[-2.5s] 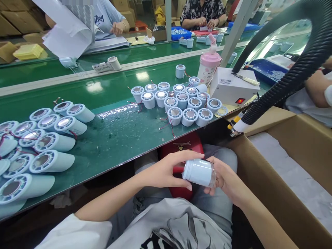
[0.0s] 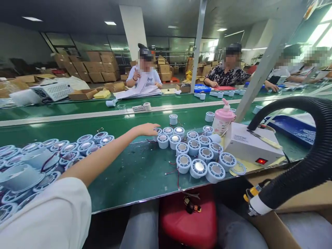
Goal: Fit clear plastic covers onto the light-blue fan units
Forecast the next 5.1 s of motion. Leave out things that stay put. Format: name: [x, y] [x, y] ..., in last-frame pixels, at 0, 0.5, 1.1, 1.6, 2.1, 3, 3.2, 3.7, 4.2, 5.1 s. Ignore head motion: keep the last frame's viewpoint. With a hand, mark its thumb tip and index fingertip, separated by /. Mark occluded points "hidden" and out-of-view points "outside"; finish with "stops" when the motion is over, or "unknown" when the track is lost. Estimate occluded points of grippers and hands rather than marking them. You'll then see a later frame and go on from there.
light-blue fan unit: [157, 133] [132, 153] [169, 248] outside [187, 246] outside outside outside outside [242, 227]
clear plastic cover: hidden hidden [201, 227] outside outside outside outside outside outside [250, 241]
left hand: [159, 133]/[160, 129] [148, 153]/[147, 143] [184, 238]/[187, 237] [192, 217]/[191, 237] outside/[201, 246] outside/[211, 230] outside/[213, 232] outside/[217, 239] outside/[217, 241] [240, 235]/[245, 206]

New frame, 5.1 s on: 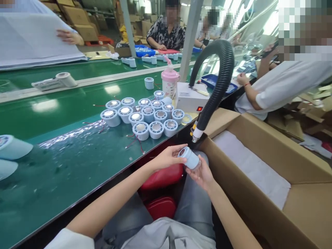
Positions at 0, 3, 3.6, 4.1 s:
clear plastic cover: hidden hidden [187, 187] [178, 185]
right hand: [195, 152]/[187, 158] [250, 143]/[249, 141] [186, 197]/[176, 179] [174, 186]/[177, 193]

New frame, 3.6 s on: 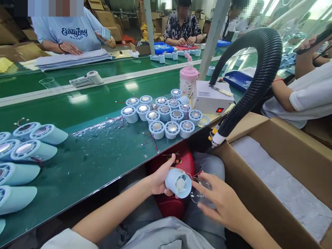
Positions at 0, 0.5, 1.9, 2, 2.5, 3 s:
light-blue fan unit: [178, 183] [178, 183] [183, 193] stops
clear plastic cover: [201, 192] [191, 189] [195, 194] stops
left hand: [177, 154]/[186, 179] [187, 194]/[188, 175] [181, 220]/[190, 177] stops
right hand: [199, 203]/[190, 182] [187, 189]/[190, 196] [194, 202]/[192, 182] [195, 200]/[192, 181] [196, 182]/[192, 181] [194, 172]/[185, 189]

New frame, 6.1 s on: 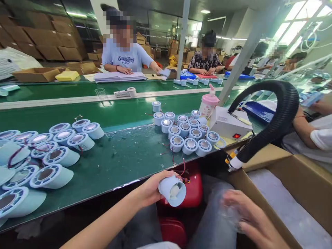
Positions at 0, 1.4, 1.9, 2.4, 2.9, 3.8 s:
light-blue fan unit: [172, 190] [205, 200] [210, 211] [211, 224] [213, 217] [212, 217]
clear plastic cover: hidden [219, 209] [221, 219] [225, 231] [227, 224] [226, 224]
left hand: [175, 171]/[179, 179] [210, 228]/[214, 195] [210, 231]/[212, 193] outside/[220, 203] [207, 248]/[221, 201] [203, 246]/[220, 201]

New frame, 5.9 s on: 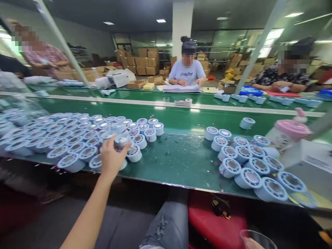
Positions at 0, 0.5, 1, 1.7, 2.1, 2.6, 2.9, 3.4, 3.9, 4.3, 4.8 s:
light-blue fan unit: [230, 168] [230, 168] [211, 161] [232, 229] [247, 231] [260, 245] outside outside outside outside outside
left hand: [130, 143]/[120, 135] [207, 155]/[229, 155] [216, 169]/[216, 162] [252, 226]/[250, 237] outside/[263, 230] outside/[269, 232] outside/[278, 238] outside/[288, 248] outside outside outside

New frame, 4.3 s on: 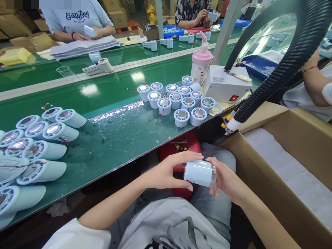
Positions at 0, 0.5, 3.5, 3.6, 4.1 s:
light-blue fan unit: [144, 92] [144, 92] [144, 121] [158, 134] [186, 170]
clear plastic cover: hidden hidden [210, 163] [201, 163] [205, 157]
left hand: [193, 193]/[205, 159] [197, 191]/[204, 161] [142, 122]/[143, 116] [153, 131]/[161, 130] [196, 163]/[197, 168]
right hand: [209, 156]/[204, 170] [209, 159]/[202, 175] [213, 170]/[203, 156] [201, 172]/[194, 153] [205, 165]/[195, 155]

